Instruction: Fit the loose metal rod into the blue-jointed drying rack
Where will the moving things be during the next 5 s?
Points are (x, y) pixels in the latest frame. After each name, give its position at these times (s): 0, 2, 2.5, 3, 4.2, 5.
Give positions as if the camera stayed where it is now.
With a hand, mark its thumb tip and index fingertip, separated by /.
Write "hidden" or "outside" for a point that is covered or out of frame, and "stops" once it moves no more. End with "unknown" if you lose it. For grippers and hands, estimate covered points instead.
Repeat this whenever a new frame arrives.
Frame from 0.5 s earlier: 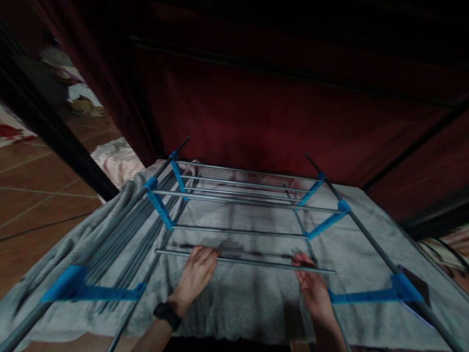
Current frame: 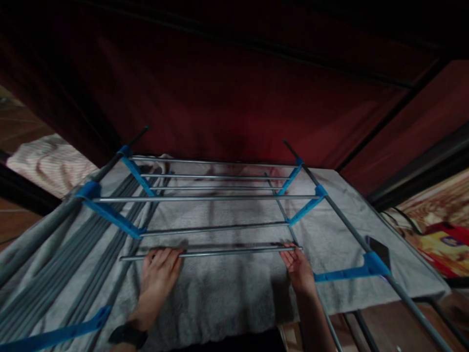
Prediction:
gray metal rod: (218, 252) (227, 259) (211, 259) (212, 258) (221, 258) (223, 258)
left hand: (179, 258)/(184, 254) (165, 264)/(162, 267) (173, 262)/(173, 263) (194, 258)/(195, 261) (195, 266)/(195, 260) (127, 263)/(132, 261)

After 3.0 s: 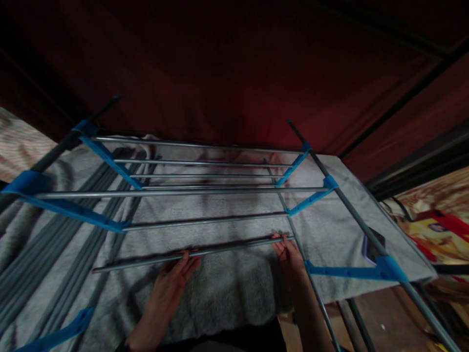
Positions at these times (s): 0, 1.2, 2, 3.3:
gray metal rod: (205, 252) (216, 252) (218, 252) (225, 250)
left hand: (185, 253)/(186, 256) (186, 262)/(186, 256) (108, 261)/(114, 259) (134, 255)/(132, 258)
right hand: (284, 236)/(283, 237) (289, 242)/(288, 238) stops

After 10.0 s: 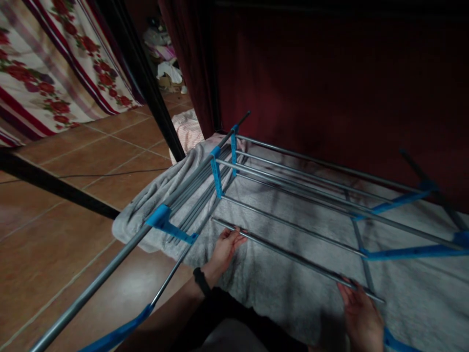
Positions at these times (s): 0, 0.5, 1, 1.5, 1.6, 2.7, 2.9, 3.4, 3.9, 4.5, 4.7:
gray metal rod: (284, 253) (285, 254) (290, 256) (289, 256) (289, 256) (288, 256) (289, 258) (289, 257) (285, 256) (262, 246) (264, 249)
left hand: (241, 228)/(238, 231) (243, 231)/(238, 232) (238, 229)/(233, 234) (217, 218)/(221, 219) (215, 218)/(220, 218) (236, 229)/(233, 226) (240, 231)/(236, 228) (250, 239)/(246, 235) (248, 237)/(243, 233) (255, 242)/(250, 237) (260, 246)/(255, 240)

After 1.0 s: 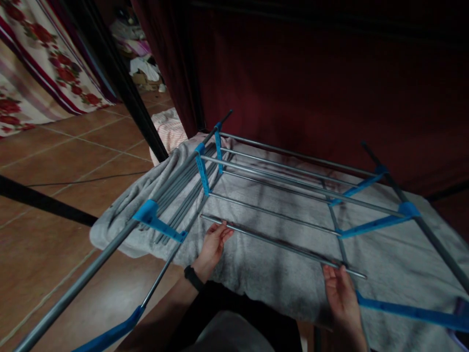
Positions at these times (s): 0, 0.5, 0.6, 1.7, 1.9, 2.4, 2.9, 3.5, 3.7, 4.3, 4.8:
gray metal rod: (276, 242) (275, 243) (276, 243) (275, 243) (276, 244) (276, 244) (272, 243) (251, 236) (252, 239) (257, 241) (260, 242)
left hand: (227, 223)/(222, 228) (206, 215)/(209, 215) (204, 215)/(208, 215) (225, 224)/(221, 221) (229, 225)/(225, 222) (238, 231)/(234, 227) (237, 229)/(232, 226) (243, 233)/(239, 229) (248, 236)/(244, 231) (253, 238)/(248, 235) (254, 238)/(248, 237)
right hand: (341, 267)/(339, 270) (337, 268)/(341, 268) (337, 268)/(341, 267) (340, 268)/(342, 266) (339, 268)/(342, 265) (341, 267)/(341, 268) (336, 265)/(335, 262) (303, 256)/(303, 253) (298, 255)/(297, 252) (303, 256)/(297, 251) (305, 255)/(298, 254)

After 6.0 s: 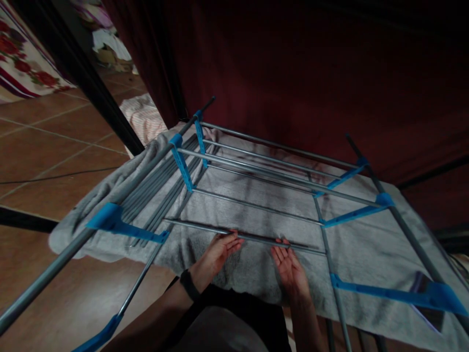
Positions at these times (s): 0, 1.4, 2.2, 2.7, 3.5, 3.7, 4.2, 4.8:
gray metal rod: (245, 237) (227, 192) (318, 180) (265, 224) (240, 233) (241, 234) (247, 238) (248, 237)
left hand: (239, 236)/(236, 232) (280, 237)/(277, 233) (256, 214)/(263, 210) (241, 226)/(254, 222) (229, 235)/(240, 233) (231, 234)/(239, 234) (220, 234)/(226, 232) (200, 226)/(206, 225)
right hand: (289, 247)/(285, 243) (285, 248)/(286, 244) (283, 260)/(284, 252) (292, 254)/(290, 248) (304, 251)/(305, 247) (306, 251)/(307, 248) (313, 254)/(313, 251) (313, 254)/(313, 254)

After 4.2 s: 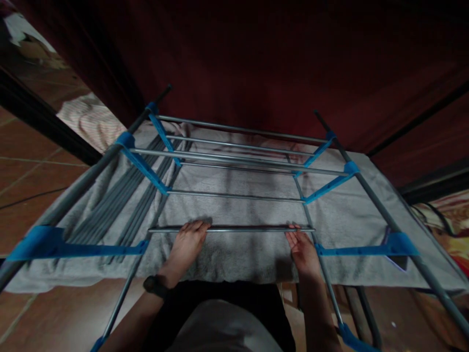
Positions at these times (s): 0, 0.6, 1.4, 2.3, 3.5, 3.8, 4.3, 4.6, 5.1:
left hand: (204, 232)/(211, 228) (181, 229)/(188, 226) (168, 220)/(166, 214) (171, 221)/(169, 219) (181, 219)/(179, 220) (184, 216)/(182, 218) (208, 221)/(203, 219) (210, 219)/(205, 221) (212, 223)/(207, 222)

